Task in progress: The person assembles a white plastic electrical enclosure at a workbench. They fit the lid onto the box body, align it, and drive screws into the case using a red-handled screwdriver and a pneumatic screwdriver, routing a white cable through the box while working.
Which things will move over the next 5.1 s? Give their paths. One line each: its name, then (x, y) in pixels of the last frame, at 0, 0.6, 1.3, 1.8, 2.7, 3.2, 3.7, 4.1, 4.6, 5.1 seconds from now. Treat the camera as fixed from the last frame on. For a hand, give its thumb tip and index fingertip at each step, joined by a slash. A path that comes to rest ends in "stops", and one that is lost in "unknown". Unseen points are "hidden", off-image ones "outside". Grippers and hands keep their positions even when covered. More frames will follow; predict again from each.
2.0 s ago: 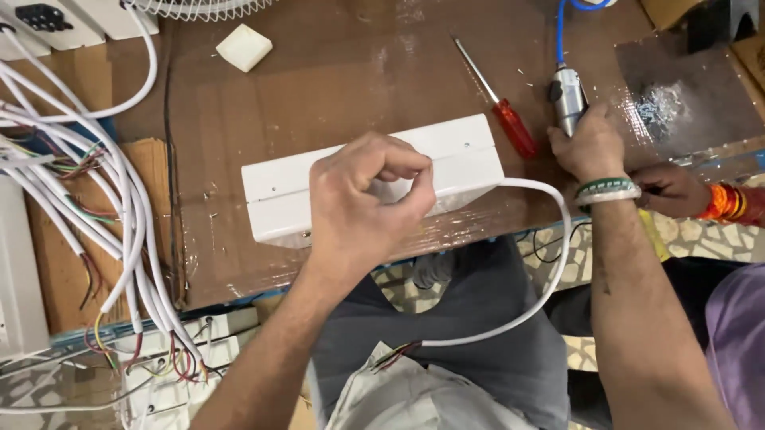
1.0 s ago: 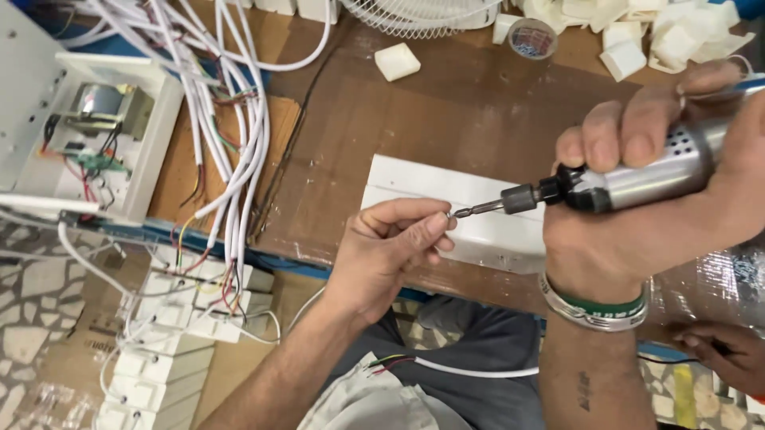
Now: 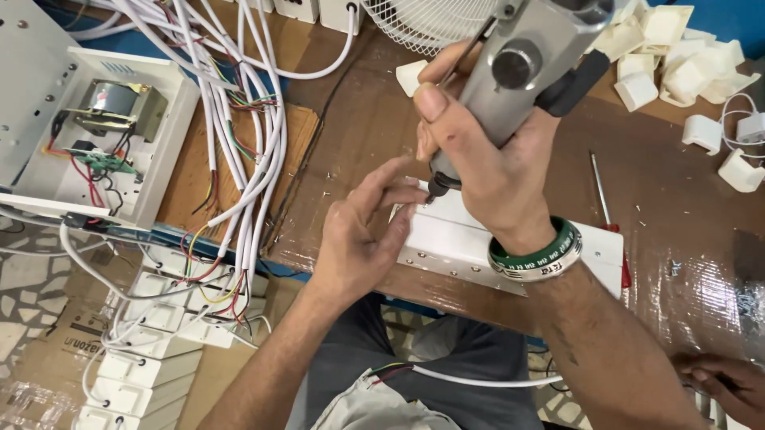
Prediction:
white plastic enclosure with cable: (504, 242) (507, 244) (505, 245) (502, 244) (505, 244) (500, 253) (486, 247) (480, 242) (479, 248) (446, 329)
silver pneumatic screwdriver: (508, 84) (502, 93) (498, 92) (488, 101) (479, 108) (599, 134) (737, 212) (651, 253) (660, 270) (660, 276)
left hand: (406, 220)/(404, 159) (474, 260)/(428, 176) (461, 222)/(434, 174) (453, 219)/(434, 182) (450, 220)/(433, 178) (452, 222)/(437, 192) (396, 212)/(420, 190) (392, 214)/(418, 191) (392, 220)/(401, 186) (360, 314)/(364, 310)
right hand: (430, 100)/(433, 68) (429, 100)/(430, 67) (416, 120)/(422, 89) (408, 134)/(413, 100) (402, 143)/(415, 110) (563, 91)/(586, 60) (706, 204)/(735, 193) (636, 258)/(678, 242) (644, 260)/(656, 252) (529, 325)/(524, 305)

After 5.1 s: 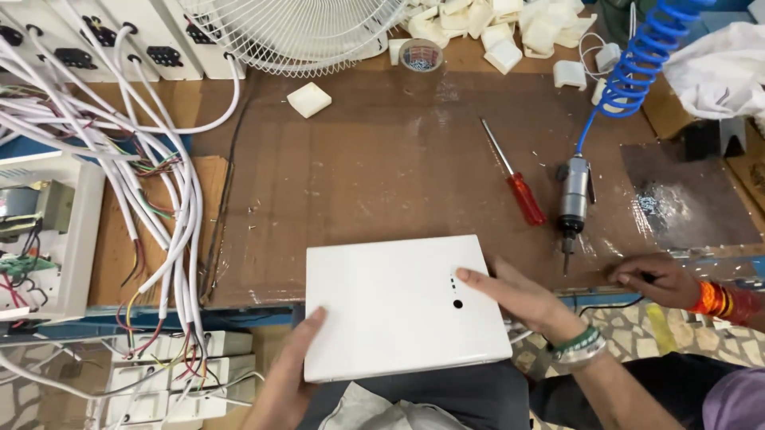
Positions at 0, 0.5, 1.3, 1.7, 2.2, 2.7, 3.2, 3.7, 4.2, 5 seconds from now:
white plastic enclosure with cable: (406, 307) (412, 212) (401, 206) (404, 207) (399, 204) stops
left hand: (313, 314)/(326, 315) (364, 266)/(332, 205) (282, 191)/(317, 185) (285, 190)/(318, 188) (439, 212)/(389, 169) (479, 228)/(413, 185) (478, 225)/(414, 184) (478, 224)/(413, 189) (482, 225)/(414, 182) (482, 225)/(413, 180)
right hand: (466, 274)/(468, 263) (468, 249)/(485, 178) (493, 180)/(472, 172) (509, 180)/(475, 172) (517, 177)/(478, 165) (525, 172)/(477, 168) (521, 169)/(477, 166) (545, 151)/(539, 144) (537, 155)/(538, 156) (524, 165)/(516, 154)

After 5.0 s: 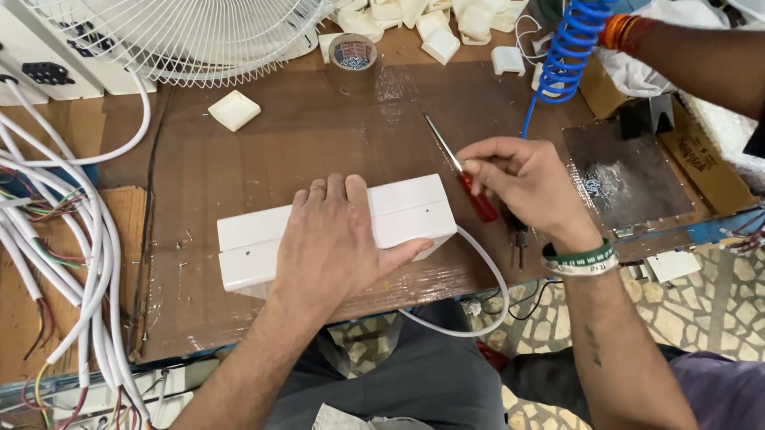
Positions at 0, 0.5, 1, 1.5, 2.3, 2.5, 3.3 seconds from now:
small metal screw: (461, 165) (427, 204) (421, 210) stops
right hand: (470, 173)/(460, 161) (438, 208)/(430, 206) (441, 213)/(430, 211) (442, 215)/(433, 204) (458, 183)/(457, 172) (440, 207)/(422, 195) (443, 218)/(429, 213)

